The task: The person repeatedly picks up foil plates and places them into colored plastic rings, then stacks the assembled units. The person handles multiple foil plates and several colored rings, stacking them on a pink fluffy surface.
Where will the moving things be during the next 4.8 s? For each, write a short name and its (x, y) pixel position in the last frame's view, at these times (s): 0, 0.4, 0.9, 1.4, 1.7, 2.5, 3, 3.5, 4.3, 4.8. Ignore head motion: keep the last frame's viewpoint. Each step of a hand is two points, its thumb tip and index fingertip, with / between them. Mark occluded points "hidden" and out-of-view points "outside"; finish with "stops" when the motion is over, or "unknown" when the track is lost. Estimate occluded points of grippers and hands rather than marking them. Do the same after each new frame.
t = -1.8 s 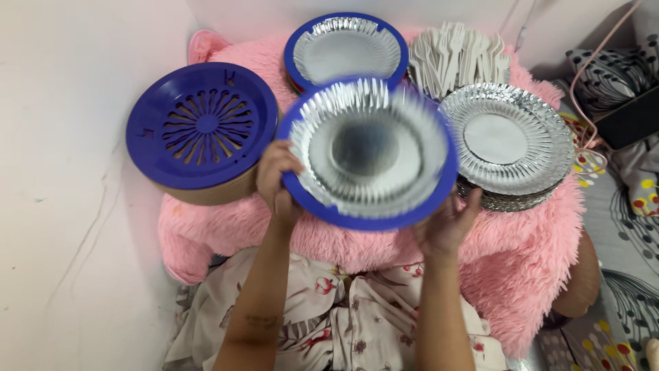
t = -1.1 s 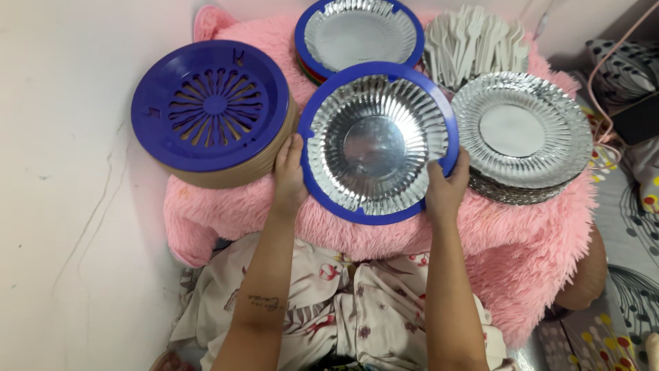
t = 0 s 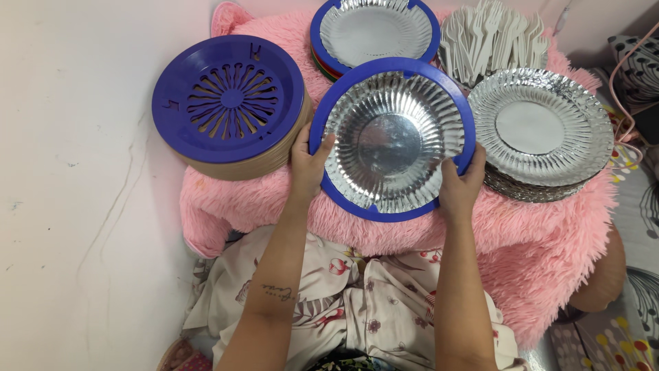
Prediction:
blue plastic plate holder: (392, 139) (393, 138) (395, 139) (378, 191) (386, 180) (392, 136) (390, 137) (393, 135) (387, 148) (395, 139)
silver foil plate: (392, 141) (392, 141) (393, 142) (380, 193) (387, 181) (392, 138) (390, 139) (392, 138) (386, 147) (393, 141)
left hand: (331, 135)/(327, 122) (319, 130)/(328, 131) (318, 131)/(329, 131) (299, 126)/(336, 125) (329, 143)/(333, 138) (314, 136)/(329, 136) (324, 136)/(329, 141) (310, 138)/(323, 143) (312, 147)/(316, 131) (316, 140)/(326, 133)
right hand: (447, 160)/(461, 141) (448, 161)/(465, 139) (448, 161)/(467, 138) (431, 173)/(439, 142) (458, 165)/(456, 138) (428, 165)/(463, 142) (425, 165)/(463, 138) (427, 163)/(464, 139) (454, 164)/(455, 138) (433, 168)/(461, 138)

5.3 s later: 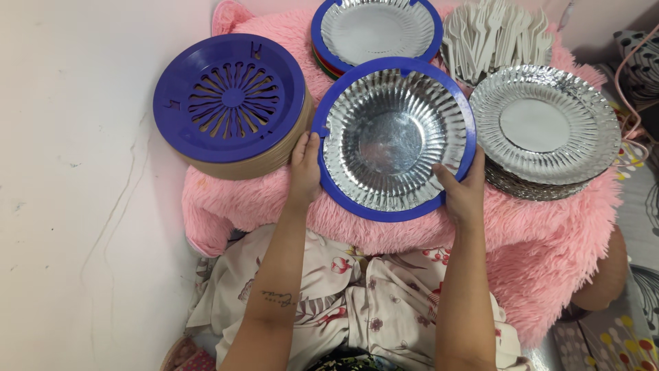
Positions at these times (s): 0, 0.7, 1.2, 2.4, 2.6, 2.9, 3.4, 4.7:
blue plastic plate holder: (394, 139) (393, 139) (394, 140) (395, 143) (393, 142) (392, 144) (394, 143) (242, 89)
silver foil plate: (393, 140) (393, 141) (393, 142) (401, 146) (399, 144) (399, 147) (399, 146) (547, 122)
left hand: (313, 136)/(323, 129) (324, 133)/(329, 125) (316, 134)/(326, 136) (322, 143)/(329, 136) (319, 140)/(326, 133) (332, 140)/(330, 132) (323, 135)/(331, 137) (197, 134)/(168, 117)
right hand: (435, 165)/(461, 138) (435, 167)/(463, 137) (434, 166)/(461, 137) (434, 177)/(460, 147) (431, 174)/(460, 144) (430, 176)/(462, 142) (430, 176)/(465, 141) (573, 163)/(650, 173)

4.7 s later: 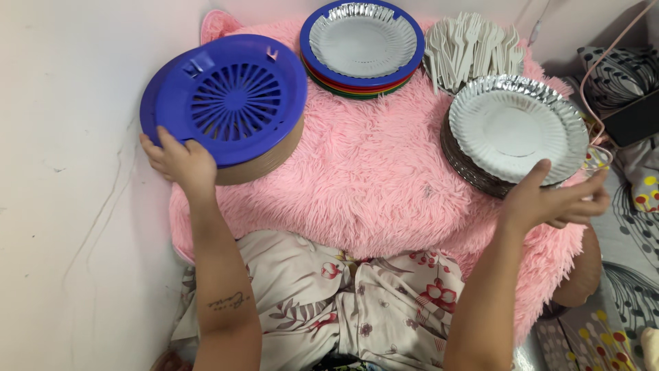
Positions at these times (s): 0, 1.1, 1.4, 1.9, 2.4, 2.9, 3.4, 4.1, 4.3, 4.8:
blue plastic plate holder: (361, 43) (367, 44) (371, 40) (357, 39) (383, 27) (379, 141) (376, 144) (380, 143) stops
silver foil plate: (361, 42) (367, 41) (370, 37) (357, 38) (383, 27) (378, 142) (376, 145) (380, 145) stops
red plastic plate holder: hidden (364, 52) (374, 39) (361, 44) stops
left hand: (187, 143)/(158, 127) (338, 156)/(332, 138) (338, 157)/(331, 139) (336, 158)/(332, 146) (319, 148)/(319, 134) (309, 136)/(313, 129) (306, 138)/(318, 141) (309, 133)/(312, 127) (320, 136)/(318, 131) (317, 133)/(320, 131)
right hand: (542, 166)/(607, 173) (397, 74)/(423, 70) (401, 73)/(414, 74) (383, 77)/(382, 76) (422, 116)/(422, 106) (437, 192)/(447, 171) (427, 157)/(441, 154) stops

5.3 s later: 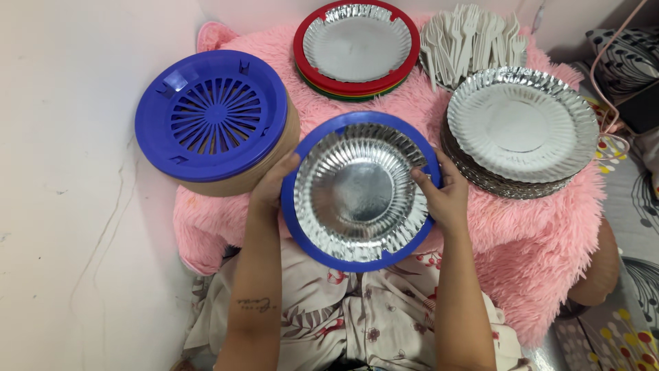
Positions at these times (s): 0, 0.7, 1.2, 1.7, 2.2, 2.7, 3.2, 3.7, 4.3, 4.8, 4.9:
blue plastic plate holder: (361, 192) (369, 143) (370, 145) (371, 146) (371, 145) (371, 146) (372, 147) (367, 193) (370, 142) stops
silver foil plate: (361, 193) (369, 144) (370, 146) (371, 147) (370, 146) (371, 147) (372, 148) (368, 194) (370, 144) stops
left hand: (296, 153)/(317, 146) (300, 143)/(308, 140) (298, 146)/(311, 145) (297, 145)/(312, 145) (306, 143)/(310, 142) (304, 141)/(311, 150) (293, 143)/(310, 144) (304, 162)/(315, 146) (303, 153)/(305, 138) (303, 156)/(310, 143) (300, 155)/(308, 143)
right hand: (413, 172)/(426, 149) (406, 178)/(453, 140) (408, 176)/(452, 139) (409, 176)/(454, 140) (411, 177)/(456, 139) (411, 178)/(456, 140) (412, 178)/(456, 140) (431, 169)/(441, 143) (396, 176)/(450, 141) stops

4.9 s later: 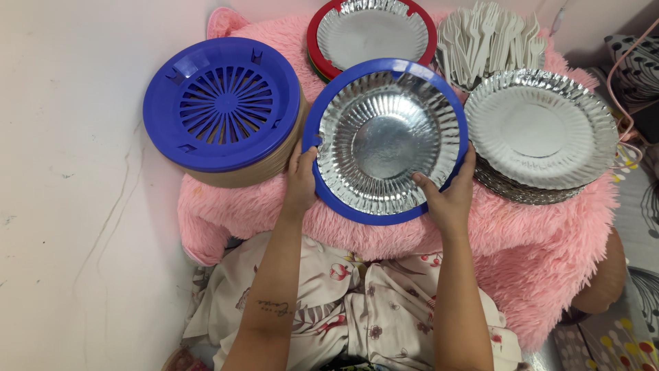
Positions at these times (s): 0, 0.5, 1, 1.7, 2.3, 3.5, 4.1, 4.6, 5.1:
blue plastic plate holder: (385, 141) (385, 142) (386, 145) (387, 145) (375, 202) (384, 144) stops
silver foil plate: (386, 143) (387, 145) (388, 147) (389, 147) (380, 200) (384, 148) stops
left hand: (312, 149)/(320, 137) (318, 149)/(316, 130) (321, 142)/(325, 142) (314, 141)/(324, 139) (304, 161)/(328, 144) (308, 143)/(319, 143) (319, 138)/(322, 139) (314, 132)/(326, 141) (304, 141)/(319, 136)
right hand: (414, 174)/(469, 140) (417, 175)/(465, 141) (418, 178)/(466, 142) (420, 178)/(469, 142) (421, 188)/(435, 131) (421, 165)/(460, 152) (420, 167)/(460, 152) (422, 169)/(463, 154) (430, 170)/(462, 155)

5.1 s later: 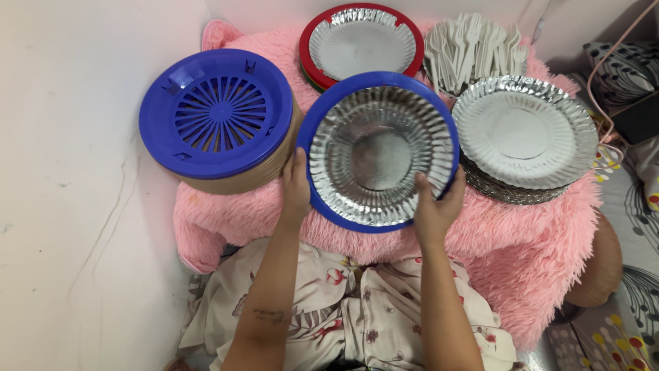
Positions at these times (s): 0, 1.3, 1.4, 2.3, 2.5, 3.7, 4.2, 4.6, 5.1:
blue plastic plate holder: (377, 151) (218, 109) stops
silver foil plate: (380, 157) (522, 129) stops
red plastic plate holder: (361, 46) (361, 46) (361, 46) (353, 35) (361, 32) (387, 134) stops
silver foil plate: (361, 45) (361, 45) (361, 45) (351, 33) (359, 31) (390, 136) (385, 138) stops
left hand: (299, 147)/(314, 143) (219, 148)/(175, 140) (311, 149)/(282, 124) (349, 154)/(339, 135) (336, 146)/(333, 132) (315, 142)/(325, 144) (314, 140)/(320, 133) (303, 141)/(320, 134) (321, 142)/(324, 138)
right hand: (421, 174)/(451, 159) (482, 156)/(508, 146) (427, 143)/(437, 128) (385, 62)/(391, 62) (399, 88)/(413, 79) (431, 158)/(462, 145) stops

